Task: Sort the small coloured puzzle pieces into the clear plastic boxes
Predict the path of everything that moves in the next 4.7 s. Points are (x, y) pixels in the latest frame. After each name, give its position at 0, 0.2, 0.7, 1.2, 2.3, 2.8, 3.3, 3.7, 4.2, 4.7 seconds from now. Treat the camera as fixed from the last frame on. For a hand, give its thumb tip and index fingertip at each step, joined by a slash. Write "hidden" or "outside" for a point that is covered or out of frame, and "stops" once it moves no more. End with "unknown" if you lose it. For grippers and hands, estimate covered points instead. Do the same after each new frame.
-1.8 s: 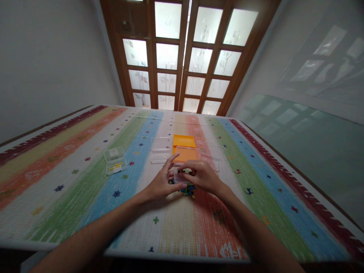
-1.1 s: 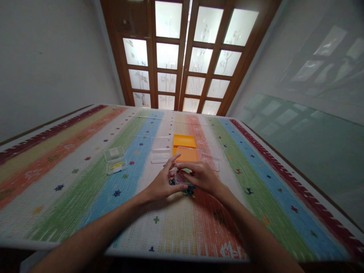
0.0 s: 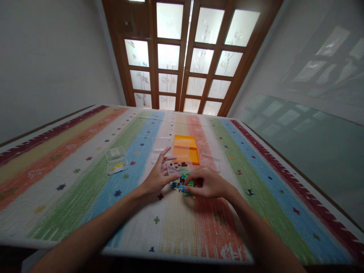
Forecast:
clear hinged plastic box with brown pieces: (178, 162) (177, 161) (177, 161) (179, 162) (183, 171) (178, 162) stops
left hand: (181, 176)/(169, 147) (180, 174)/(168, 146) (179, 173)/(168, 146) (181, 175)/(170, 147) (188, 188)/(182, 157) (180, 175)/(169, 148) stops
right hand: (185, 188)/(185, 189) (183, 192)/(181, 194) (183, 191)/(182, 193) (183, 187)/(182, 188) (186, 174)/(187, 176) (196, 183)/(195, 185) (201, 186)/(194, 188) (199, 186)/(195, 189) (202, 186)/(195, 187) (199, 186)/(193, 190)

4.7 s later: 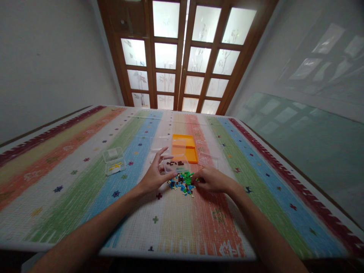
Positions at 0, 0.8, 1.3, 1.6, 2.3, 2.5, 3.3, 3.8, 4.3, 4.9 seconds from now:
clear hinged plastic box with brown pieces: (176, 162) (176, 162) (176, 161) (176, 161) (181, 168) (182, 170) (179, 167) (177, 163) (177, 163) (182, 168)
left hand: (178, 174)/(167, 148) (177, 174)/(168, 148) (177, 173)/(168, 148) (177, 173)/(167, 147) (183, 181)/(174, 152) (185, 186)/(178, 155) (182, 180)/(173, 152) (179, 176)/(169, 150) (178, 176)/(169, 150) (184, 184)/(177, 154)
right hand: (198, 185)/(192, 189) (198, 182)/(193, 184) (201, 184)/(194, 185) (201, 185)/(195, 185) (189, 173)/(187, 175) (188, 177)/(184, 179) (195, 176)/(195, 178) (196, 182)/(192, 184) (197, 181)/(194, 185) (189, 176)/(188, 178)

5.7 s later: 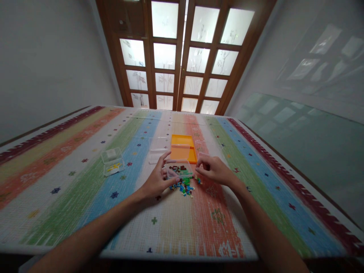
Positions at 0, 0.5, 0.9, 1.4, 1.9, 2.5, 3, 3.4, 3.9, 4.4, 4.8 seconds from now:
left hand: (181, 180)/(171, 152) (177, 175)/(166, 149) (183, 181)/(173, 152) (186, 187)/(179, 156) (182, 181)/(173, 151) (178, 175)/(168, 149) stops
right hand: (197, 169)/(198, 171) (195, 178)/(193, 180) (193, 170)/(192, 171) (190, 178)/(188, 180) (198, 166)/(198, 169) (195, 177)/(190, 179) stops

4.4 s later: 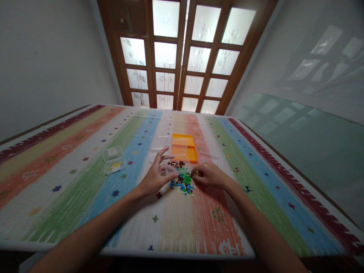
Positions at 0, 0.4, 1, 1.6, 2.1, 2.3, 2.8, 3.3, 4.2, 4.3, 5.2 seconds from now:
clear hinged plastic box with brown pieces: (177, 162) (177, 162) (177, 162) (177, 162) (176, 162) (177, 162) (177, 163) (178, 166) (172, 166) (172, 166) (169, 158)
left hand: (179, 175)/(168, 148) (178, 175)/(168, 148) (178, 174)/(168, 148) (177, 174)/(168, 147) (178, 174)/(168, 147) (178, 174)/(168, 147) (178, 174)/(169, 147) (181, 179)/(173, 150) (180, 180)/(173, 150) (180, 178)/(172, 149) (172, 168)/(163, 144)
right hand: (195, 177)/(191, 178) (195, 177)/(190, 178) (196, 177)/(190, 178) (196, 177)/(192, 179) (196, 178)/(192, 179) (196, 178)/(191, 180) (195, 177)/(192, 179) (188, 169)/(185, 170) (178, 169)/(174, 170) (180, 168)/(178, 169) (186, 180)/(181, 182)

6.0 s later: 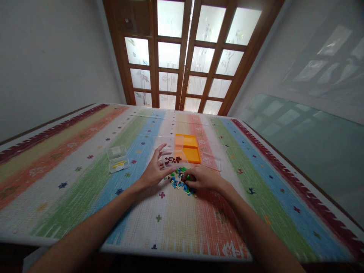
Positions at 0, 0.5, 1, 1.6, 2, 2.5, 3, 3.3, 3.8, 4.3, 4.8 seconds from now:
left hand: (176, 168)/(167, 145) (176, 168)/(167, 145) (176, 169)/(168, 145) (176, 169)/(168, 145) (176, 169)/(167, 145) (176, 169)/(168, 145) (180, 174)/(173, 148) (181, 177)/(176, 148) stops
right hand: (188, 183)/(183, 184) (189, 184)/(186, 185) (190, 184)/(186, 186) (188, 184)/(184, 186) (188, 183)/(186, 185) (187, 182)/(186, 184) (182, 168)/(180, 169) (178, 170)/(177, 172) (180, 171)/(176, 173) (187, 168)/(178, 172) (185, 167)/(179, 169)

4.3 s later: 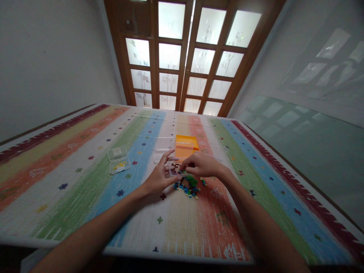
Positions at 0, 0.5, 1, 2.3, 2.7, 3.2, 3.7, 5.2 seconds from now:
clear hinged plastic box with brown pieces: (177, 165) (178, 166) (176, 165) (173, 159) (171, 157) (169, 156) (170, 157) (178, 163)
left hand: (182, 178)/(176, 150) (182, 179)/(177, 150) (183, 179)/(177, 150) (177, 169)/(168, 146) (175, 167)/(165, 146) (174, 165)/(163, 145) (175, 166)/(165, 145) (181, 174)/(174, 149)
right hand: (188, 169)/(179, 173) (186, 169)/(180, 170) (185, 169)/(180, 171) (193, 168)/(189, 169) (187, 176)/(182, 176) (184, 172)/(182, 173) (187, 174)/(182, 174) (188, 166)/(188, 166)

